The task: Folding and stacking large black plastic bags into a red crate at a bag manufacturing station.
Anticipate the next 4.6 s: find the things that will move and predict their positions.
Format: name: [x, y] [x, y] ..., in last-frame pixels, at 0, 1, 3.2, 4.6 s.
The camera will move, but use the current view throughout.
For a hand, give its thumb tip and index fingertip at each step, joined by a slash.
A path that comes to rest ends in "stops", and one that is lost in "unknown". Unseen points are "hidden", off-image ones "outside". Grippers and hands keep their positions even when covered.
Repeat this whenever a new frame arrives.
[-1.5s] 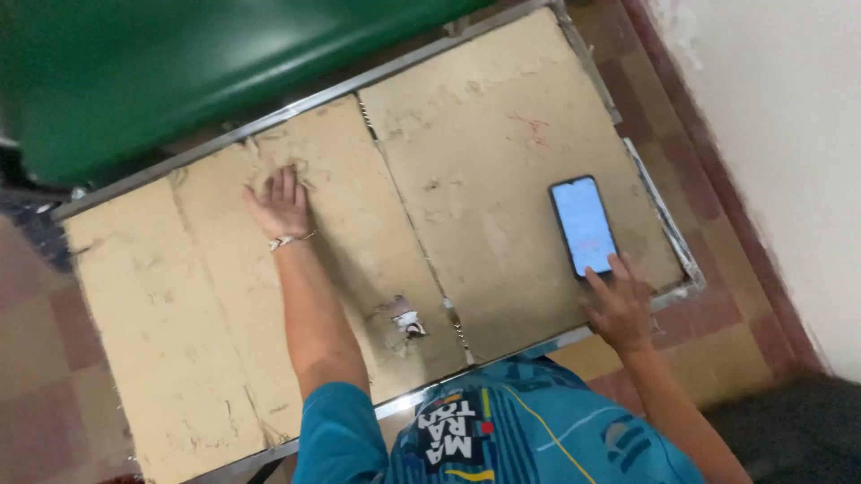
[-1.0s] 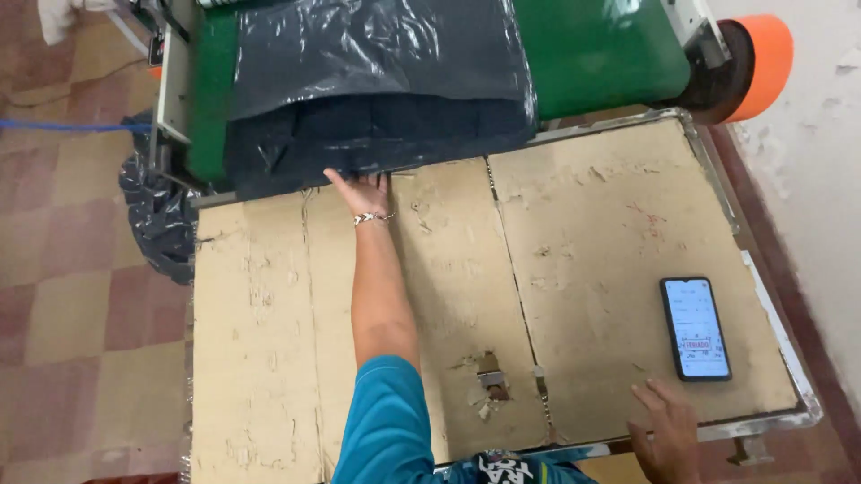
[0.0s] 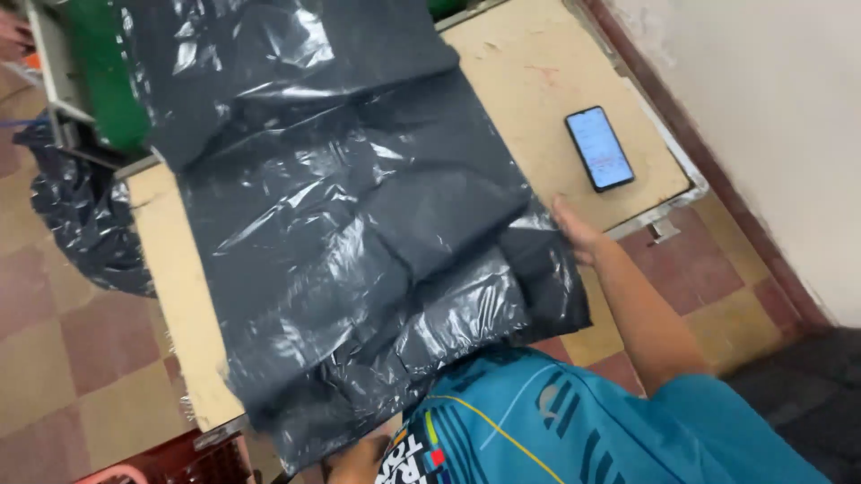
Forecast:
left hand: [372, 384]/[367, 413] [397, 366]/[397, 337] [277, 378]/[241, 361] [242, 383]/[216, 391]
right hand: [550, 191]/[524, 216] [583, 209]/[581, 194] [481, 364]/[484, 350] [501, 217]/[516, 192]

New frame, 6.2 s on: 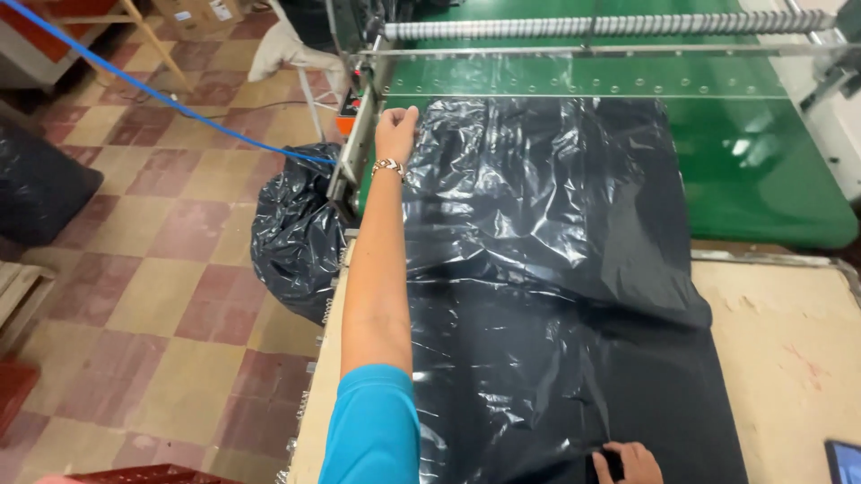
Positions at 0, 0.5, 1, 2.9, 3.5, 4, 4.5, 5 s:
crumpled black plastic bag: hidden hidden [416, 46] [452, 309] [543, 253] [537, 248] [533, 242] [541, 241]
left hand: [413, 108]/[411, 117] [391, 94]/[385, 109] [430, 101]/[410, 115] [499, 441]/[499, 433] [414, 180]/[412, 180] [501, 157]/[486, 130] [466, 166]/[451, 149] [478, 172]/[464, 167]

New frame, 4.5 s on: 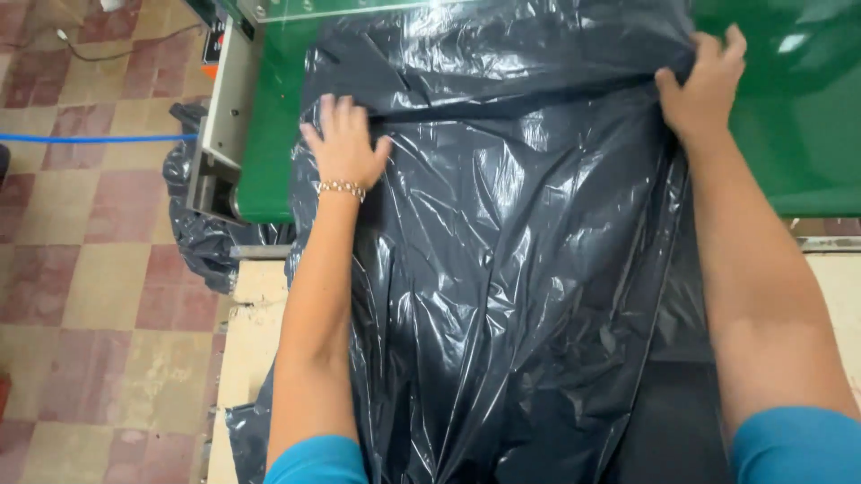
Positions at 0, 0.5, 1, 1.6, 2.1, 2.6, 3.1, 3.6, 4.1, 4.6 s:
stack of large black plastic bags: [679, 370] [679, 370] [679, 370] [679, 370] [679, 370] [679, 370] [679, 370] [679, 370] [679, 370] outside
crumpled black plastic bag: [498, 242] [507, 242] [503, 252] [458, 382] outside outside outside outside outside outside
left hand: [386, 139]/[360, 114] [406, 147]/[383, 141] [436, 158]/[385, 119] outside outside outside outside outside outside outside
right hand: [660, 71]/[694, 34] [597, 101]/[614, 71] [593, 132]/[609, 120] outside outside outside outside outside outside outside

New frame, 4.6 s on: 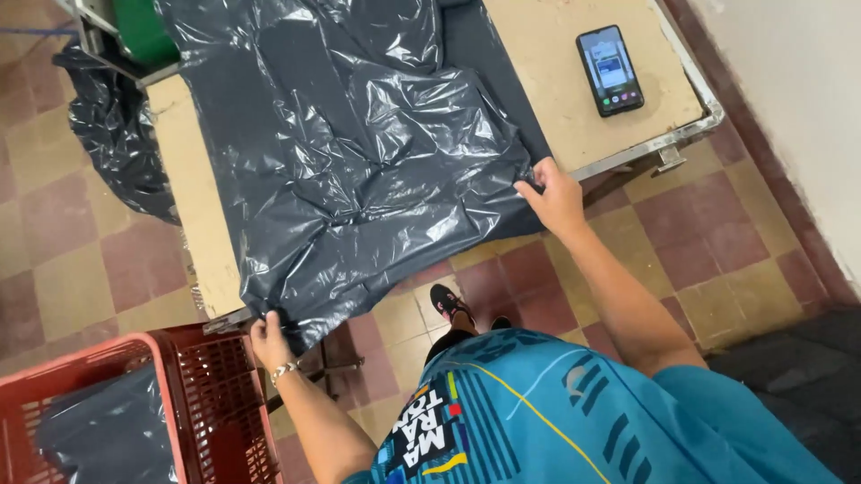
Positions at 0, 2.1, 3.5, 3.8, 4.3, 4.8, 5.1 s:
stack of large black plastic bags: [357, 134] [391, 133] [366, 83] [375, 92] [394, 127] stops
left hand: [272, 313]/[268, 318] [69, 79]/[106, 98] [237, 226]/[241, 236] [239, 229]/[244, 242] [263, 267]/[257, 266] [260, 265]/[253, 274] [264, 264]/[262, 270]
right hand: [517, 184]/[538, 181] outside [503, 91]/[505, 79] [522, 89]/[526, 78] [558, 140]/[557, 125] [556, 144]/[561, 126] [560, 158]/[580, 138]

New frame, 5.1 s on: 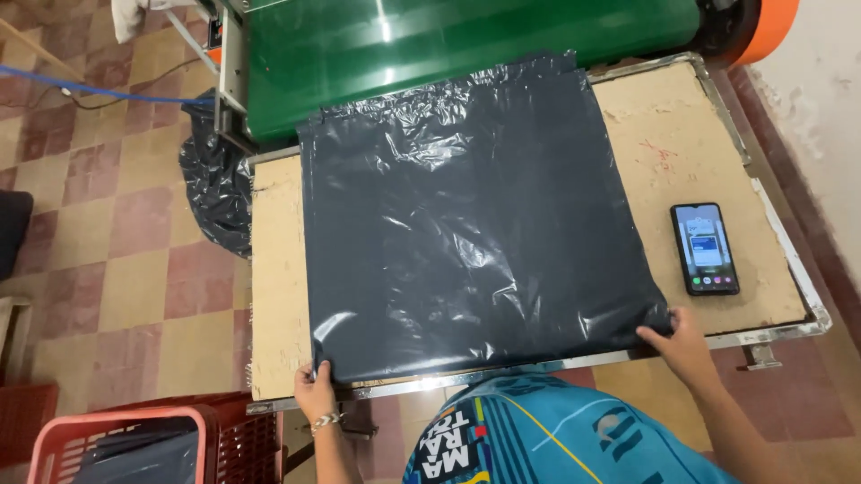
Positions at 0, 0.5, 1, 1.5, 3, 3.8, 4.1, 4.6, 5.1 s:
stack of large black plastic bags: [471, 229] [466, 223] [462, 214] [452, 210] [463, 253] [476, 262] [467, 259] [488, 265] [457, 245]
left hand: [324, 361]/[319, 366] [391, 297]/[361, 270] [424, 207]/[409, 177] [420, 189]/[408, 176] [303, 188]/[300, 210] [317, 221]/[308, 220] [395, 198]/[378, 169] [321, 223]/[316, 201] [265, 249]/[267, 250]
right hand: [642, 331]/[667, 312] [536, 285]/[549, 248] [485, 186]/[480, 159] [546, 92]/[573, 75] [520, 122]/[531, 108] [615, 183]/[600, 184] [449, 192]/[444, 166] [571, 159]/[561, 140] [608, 162]/[612, 171]

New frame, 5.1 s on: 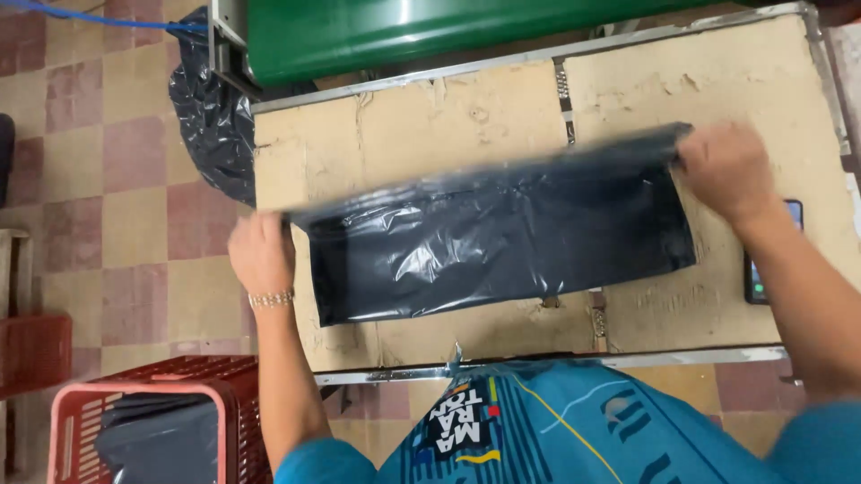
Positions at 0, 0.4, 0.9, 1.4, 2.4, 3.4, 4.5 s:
stack of large black plastic bags: [498, 235] [497, 250] [499, 261] [496, 262] [525, 291] [572, 253] [595, 275]
left hand: [274, 226]/[276, 228] [338, 327]/[336, 318] [463, 278]/[440, 236] [393, 325]/[353, 291] [479, 270]/[482, 278] [545, 269]/[544, 236] [573, 225]/[569, 203]
right hand: [689, 145]/[693, 158] [666, 269]/[657, 264] [466, 260]/[469, 216] [526, 241]/[552, 203] [480, 354]/[481, 344] [519, 362]/[523, 307] [755, 274]/[786, 250]

